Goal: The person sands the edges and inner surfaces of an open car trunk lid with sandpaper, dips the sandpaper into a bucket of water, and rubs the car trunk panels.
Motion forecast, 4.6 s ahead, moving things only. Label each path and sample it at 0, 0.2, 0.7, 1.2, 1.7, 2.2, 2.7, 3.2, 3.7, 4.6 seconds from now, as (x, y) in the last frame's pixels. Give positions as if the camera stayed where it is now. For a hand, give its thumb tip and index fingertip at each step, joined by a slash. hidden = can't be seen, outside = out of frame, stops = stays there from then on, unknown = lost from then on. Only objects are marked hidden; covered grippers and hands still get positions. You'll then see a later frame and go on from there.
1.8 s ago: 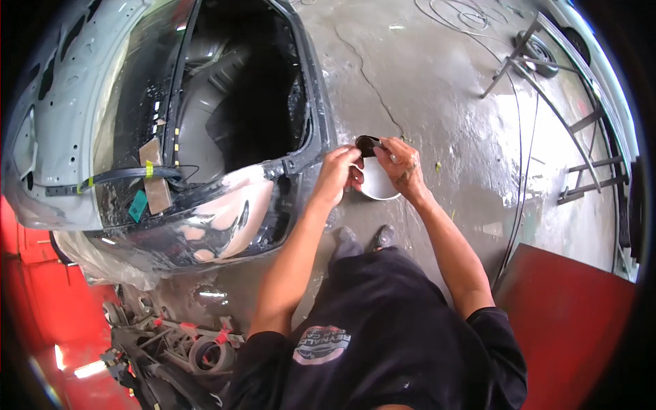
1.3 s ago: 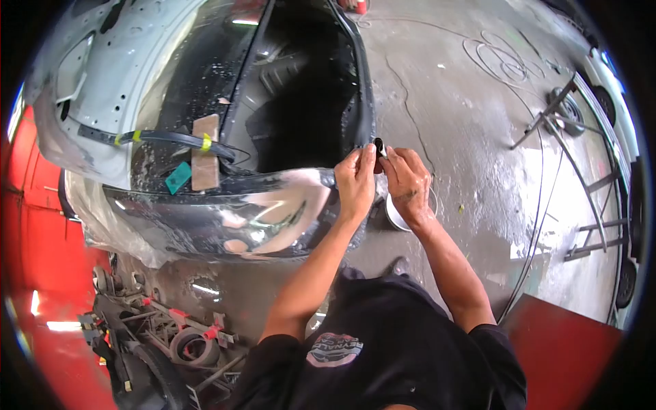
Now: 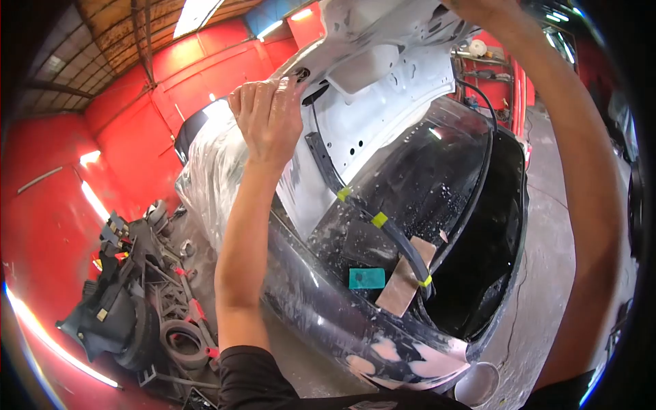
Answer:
gray primed car trunk lid: (364, 92) (355, 93) (351, 94) (361, 89) (376, 88) (374, 86) (361, 90) (363, 88) (359, 87) (379, 82)
left hand: (300, 88)/(292, 77) (300, 87)/(297, 78) (296, 80)/(302, 78) (288, 83)/(294, 83) (335, 59)/(346, 60) (282, 89)/(290, 80) (292, 84)/(297, 85) (286, 88)/(289, 90) (281, 85)/(286, 95) (324, 64)/(332, 67)

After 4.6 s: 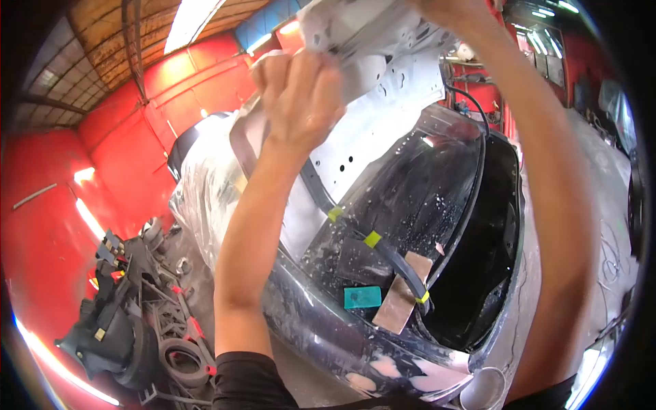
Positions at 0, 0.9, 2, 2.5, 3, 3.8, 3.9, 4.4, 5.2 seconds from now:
gray primed car trunk lid: (364, 97) (350, 129) (433, 71) (462, 86) (409, 67) (352, 110) (347, 109) (345, 99) (352, 98)
left hand: (305, 82)/(312, 84) (275, 81)/(266, 73) (282, 97)/(269, 100) (301, 93)/(282, 108) (256, 101)/(253, 90) (258, 135)/(249, 133) (261, 122)/(254, 124) (282, 93)/(288, 100) (280, 96)/(284, 104)
right hand: outside (427, 16)/outside unknown

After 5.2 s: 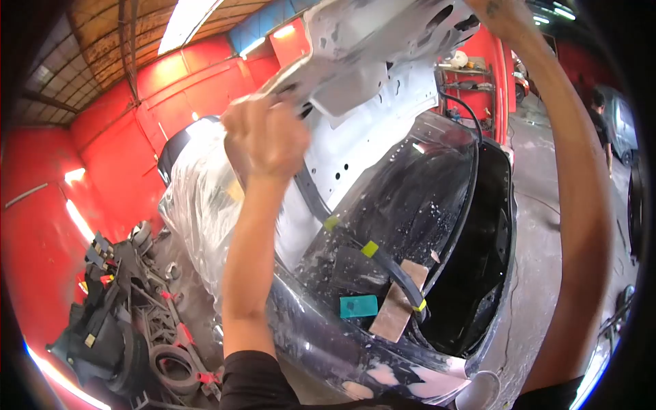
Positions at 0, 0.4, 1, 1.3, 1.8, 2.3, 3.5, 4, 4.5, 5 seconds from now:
gray primed car trunk lid: (357, 105) (359, 109) (365, 105) (372, 103) (353, 108) (352, 110) (363, 106) (377, 101) (351, 110) (355, 106)
left hand: (281, 100)/(286, 108) (283, 103)/(289, 104) (301, 86)/(308, 93) (302, 74)/(314, 78) (272, 101)/(270, 113) (301, 98)/(302, 109) (283, 100)/(291, 97) (314, 80)/(321, 77) (262, 109)/(263, 115) (278, 97)/(281, 110)

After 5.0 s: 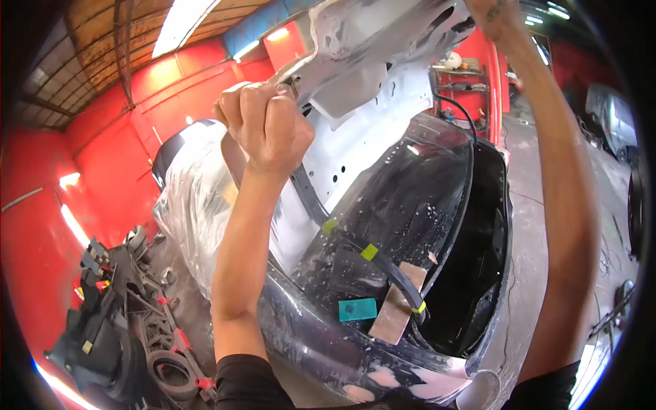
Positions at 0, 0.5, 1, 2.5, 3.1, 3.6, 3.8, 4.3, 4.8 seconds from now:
gray primed car trunk lid: (355, 108) (371, 98) (377, 103) (364, 113) (360, 112) (355, 109) (367, 106) (373, 128) (345, 135)
left hand: (276, 99)/(279, 112) (254, 100)/(257, 96) (301, 82)/(299, 83) (307, 87)/(324, 79) (293, 91)/(301, 93) (276, 108)/(286, 103) (321, 68)/(330, 72) (364, 62)/(364, 67) (412, 261)/(414, 246)
right hand: outside outside outside outside outside outside outside outside (412, 259)/(407, 235)

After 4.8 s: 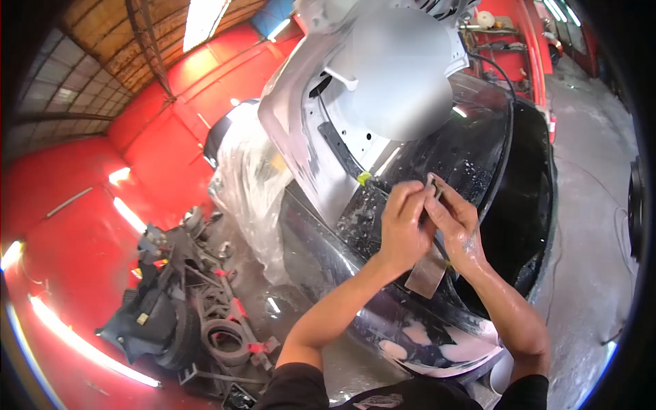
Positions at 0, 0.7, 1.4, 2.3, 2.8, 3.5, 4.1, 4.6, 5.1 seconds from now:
small dark folded sandpaper: (433, 190) (484, 265) (473, 276) (466, 286) (467, 289) (467, 296) (480, 293) (483, 279) (333, 100)
gray primed car trunk lid: (359, 92) (363, 77) (335, 93) (341, 93) (350, 89) (345, 94) (365, 79) (368, 78) (354, 79)
left hand: (433, 204)/(431, 188) (304, 28)/(280, 44) (268, 96)/(262, 90) (277, 95)/(266, 87) (283, 68)/(266, 72) (268, 96)/(267, 83) (294, 62)/(282, 58) (275, 91)/(271, 82) (272, 92)/(260, 78)
right hand: (429, 200)/(429, 180) (483, 266)/(475, 258) (471, 278)/(462, 271) (466, 287)/(458, 282) (467, 290)/(459, 285) (466, 298)/(460, 291) (478, 296)/(475, 289) (478, 289)/(479, 274) (361, 100)/(341, 95)

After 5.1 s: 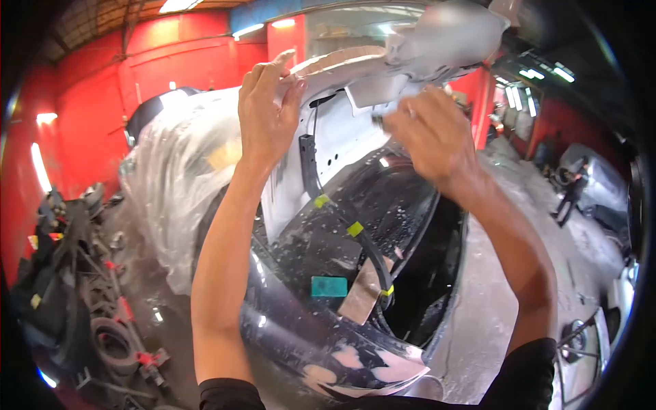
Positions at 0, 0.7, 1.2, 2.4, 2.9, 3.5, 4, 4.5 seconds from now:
small dark folded sandpaper: (380, 122) (324, 74) (386, 62) hidden hidden hidden (330, 73) hidden
gray primed car trunk lid: (364, 108) (309, 106) (314, 104) (287, 118) (283, 118) (287, 116) (274, 121) (284, 121)
left hand: (301, 82)/(297, 63) (286, 90)/(283, 77) (283, 86)/(283, 71) (264, 112)/(267, 83) (262, 118)/(266, 84) (259, 117)/(264, 82) (257, 119)/(256, 90) (262, 116)/(265, 87)
right hand: (403, 133)/(394, 122) (341, 90)/(332, 80) (383, 72)/(369, 61) (310, 99)/(294, 95) (320, 99)/(300, 93) (317, 103)/(297, 98) (345, 83)/(325, 74) (337, 86)/(314, 85)

